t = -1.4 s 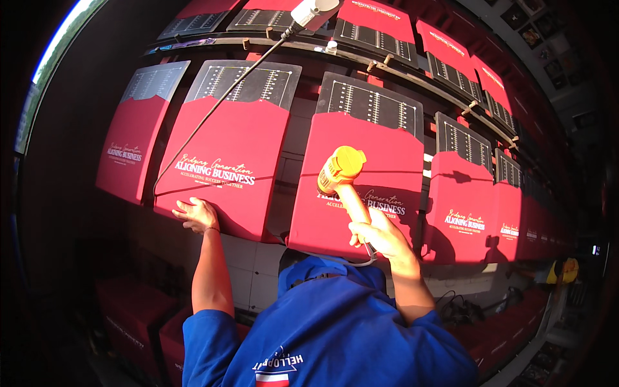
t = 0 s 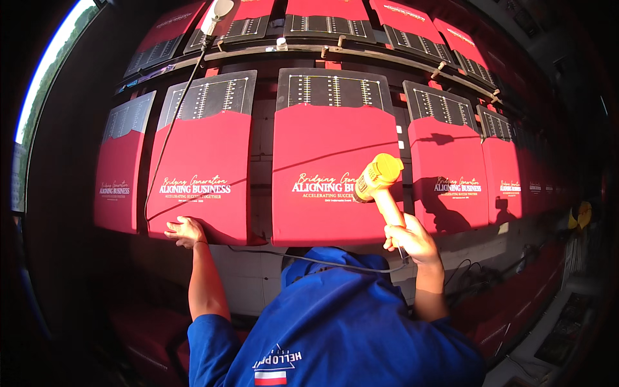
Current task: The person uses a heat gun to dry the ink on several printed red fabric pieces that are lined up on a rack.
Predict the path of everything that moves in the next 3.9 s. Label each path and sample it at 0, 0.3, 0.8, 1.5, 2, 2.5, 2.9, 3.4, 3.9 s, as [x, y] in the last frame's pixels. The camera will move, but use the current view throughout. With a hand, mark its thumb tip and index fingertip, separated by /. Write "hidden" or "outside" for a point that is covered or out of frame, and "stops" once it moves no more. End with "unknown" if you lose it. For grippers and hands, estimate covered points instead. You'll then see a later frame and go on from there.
yellow heat gun: [380, 184] [404, 186] [322, 177] [207, 164] [201, 164] [187, 164] [172, 168] [159, 165] [158, 165]
dark power cord: [172, 126] [165, 122] [183, 125] [78, 160] [74, 163] [140, 131] [138, 127] [187, 156] [153, 140]
left hand: [180, 217]/[167, 224] [175, 218]/[158, 225] [154, 200]/[152, 204] [89, 232]/[91, 237] [97, 223]/[102, 230] [99, 209]/[101, 212] [98, 216]/[99, 219] [108, 238]/[110, 241] [101, 235]/[107, 239]
right hand: [387, 228]/[386, 225] [402, 230]/[401, 229] [325, 228]/[324, 225] [199, 206]/[205, 208] [192, 207]/[196, 207] [180, 206]/[184, 209] [170, 207]/[175, 209] [157, 206]/[163, 209] [157, 204]/[164, 206]

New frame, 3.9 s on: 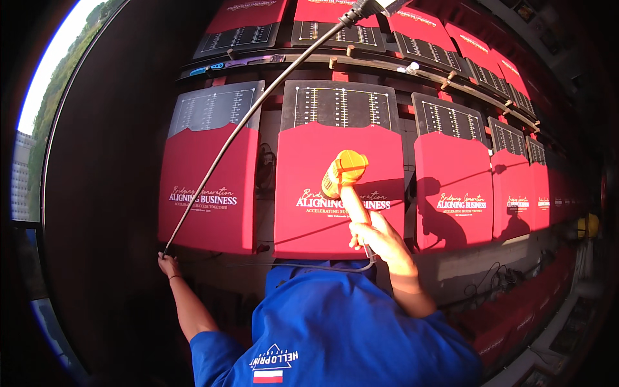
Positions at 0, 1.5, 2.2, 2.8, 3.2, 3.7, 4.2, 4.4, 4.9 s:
yellow heat gun: [345, 178] [304, 186] [331, 200] [368, 202] [402, 205] [361, 200] [213, 184] [204, 184] [192, 179]
dark power cord: [232, 137] [264, 137] [269, 138] [249, 133] [248, 117] [258, 132] [133, 115] [96, 107] [82, 84]
left hand: [159, 249]/[166, 252] [161, 227]/[162, 233] [162, 225]/[161, 232] [161, 225]/[161, 232] [161, 225]/[161, 231] [155, 224]/[156, 232] [87, 191]/[89, 193] [60, 174]/[58, 168] [50, 150]/[50, 141]
right hand: [353, 224]/[353, 224] [315, 233]/[319, 233] [330, 249]/[333, 247] [362, 247]/[364, 247] [391, 244]/[391, 245] [352, 244]/[351, 243] [213, 225]/[218, 226] [203, 224]/[208, 225] [193, 217]/[199, 219]

